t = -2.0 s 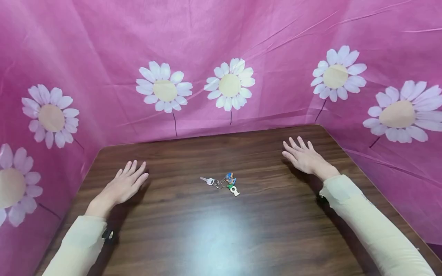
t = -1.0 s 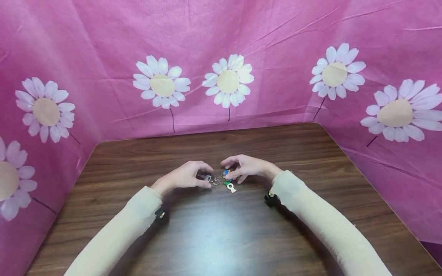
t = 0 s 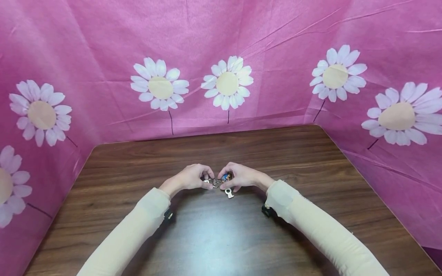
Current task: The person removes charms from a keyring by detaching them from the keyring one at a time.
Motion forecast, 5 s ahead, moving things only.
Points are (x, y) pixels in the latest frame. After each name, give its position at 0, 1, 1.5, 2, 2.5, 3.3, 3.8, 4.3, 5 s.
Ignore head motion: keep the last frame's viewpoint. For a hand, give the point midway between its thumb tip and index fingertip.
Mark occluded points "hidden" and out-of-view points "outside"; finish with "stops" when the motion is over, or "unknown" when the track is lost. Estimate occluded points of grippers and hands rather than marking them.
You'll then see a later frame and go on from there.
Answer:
orange and blue figure charm: hidden (224, 192) (222, 190) (227, 187) (222, 190) (216, 201) (216, 198) (217, 193) (218, 192)
blue and gray figure charm: (225, 178) (224, 196) (232, 185) (223, 189) (226, 193) (210, 198) (213, 192) (212, 191) (216, 196)
left hand: (217, 186) (215, 185) (217, 178) (218, 180) (220, 180) (219, 176) stops
right hand: (223, 186) (225, 188) (226, 180) (228, 184) (226, 188) (221, 195) (223, 184) stops

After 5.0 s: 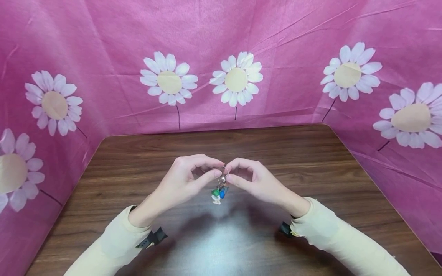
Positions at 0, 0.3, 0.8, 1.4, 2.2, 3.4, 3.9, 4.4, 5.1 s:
orange and blue figure charm: (225, 189) (225, 189) (226, 188) hidden hidden (242, 188) (234, 188) stops
right hand: (228, 179) (226, 189) (230, 185) (226, 181) (230, 187) (231, 180) (232, 178) (229, 179) (228, 176)

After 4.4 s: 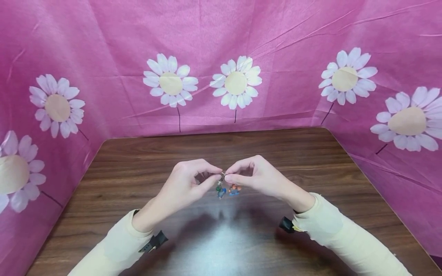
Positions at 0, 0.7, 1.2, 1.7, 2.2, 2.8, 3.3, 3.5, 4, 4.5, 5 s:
blue and gray figure charm: (222, 192) (225, 190) (219, 184) (223, 196) (230, 195) (219, 191) (228, 189) (222, 189) (230, 187) (229, 187) (230, 194)
right hand: (229, 181) (228, 178) (228, 177) (231, 177) (232, 173) (229, 183) (233, 179) (234, 183) (235, 176) stops

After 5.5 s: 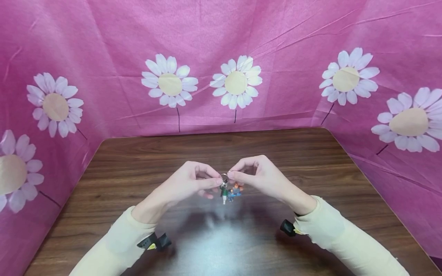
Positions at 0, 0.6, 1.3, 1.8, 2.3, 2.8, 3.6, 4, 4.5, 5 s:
keyring with silver key and green-white charm: (224, 184) (223, 188) (222, 188) (223, 188) (225, 184) (226, 180) (224, 188) (223, 186) (223, 196) (222, 194)
orange and blue figure charm: (235, 191) (238, 196) (239, 196) (237, 200) (235, 196) (238, 193) (235, 196) (235, 196) (236, 192) (238, 191)
blue and gray figure charm: (230, 196) (222, 199) (227, 199) (224, 197) (225, 194) (225, 190) (227, 197) (220, 197) (222, 206) (221, 203)
left hand: (227, 184) (228, 183) (228, 181) (229, 179) (232, 187) (230, 180) (230, 188) (227, 183) (231, 194) (227, 192)
right hand: (233, 180) (233, 186) (233, 185) (233, 192) (233, 185) (235, 181) (234, 183) (235, 183) (234, 182) (237, 179)

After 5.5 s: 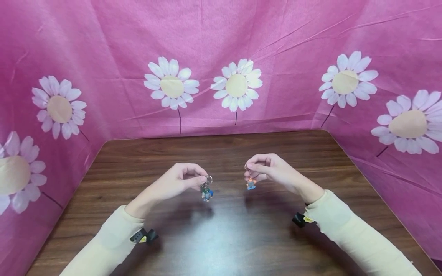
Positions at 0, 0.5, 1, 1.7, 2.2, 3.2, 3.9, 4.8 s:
keyring with silver key and green-white charm: (207, 186) (202, 184) (206, 187) (210, 187) (212, 180) (224, 176) (222, 182) (220, 183)
orange and blue figure charm: (251, 183) (264, 178) (269, 177) (269, 177) (269, 178) hidden hidden hidden
blue and gray figure charm: (209, 194) (204, 195) (207, 197) (212, 197) (215, 191) (236, 180) (239, 180) (241, 190)
left hand: (211, 182) (207, 180) (211, 184) (215, 183) (217, 177) (224, 174) (225, 178) (226, 177)
right hand: (251, 169) (266, 165) (270, 167) (272, 167) (265, 163) (231, 187) stops

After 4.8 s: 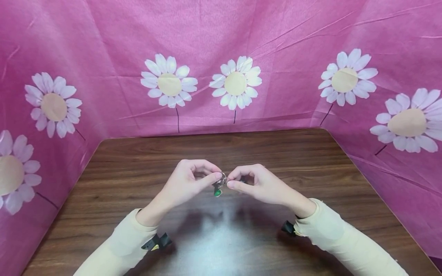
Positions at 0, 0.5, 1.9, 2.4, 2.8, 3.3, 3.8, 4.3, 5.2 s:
keyring with silver key and green-white charm: (220, 182) (222, 188) (227, 191) (225, 188) (223, 184) (223, 190) (224, 193) (224, 187) (223, 208)
blue and gray figure charm: (240, 190) (242, 196) (245, 197) (246, 196) (246, 195) (249, 196) (248, 200) (247, 198) (251, 200)
left hand: (226, 177) (227, 183) (231, 191) (231, 193) (229, 184) (230, 194) (231, 199) (230, 191) (230, 212)
right hand: (232, 188) (233, 190) (233, 191) (234, 188) (234, 187) (235, 190) (235, 198) (235, 195) (240, 199)

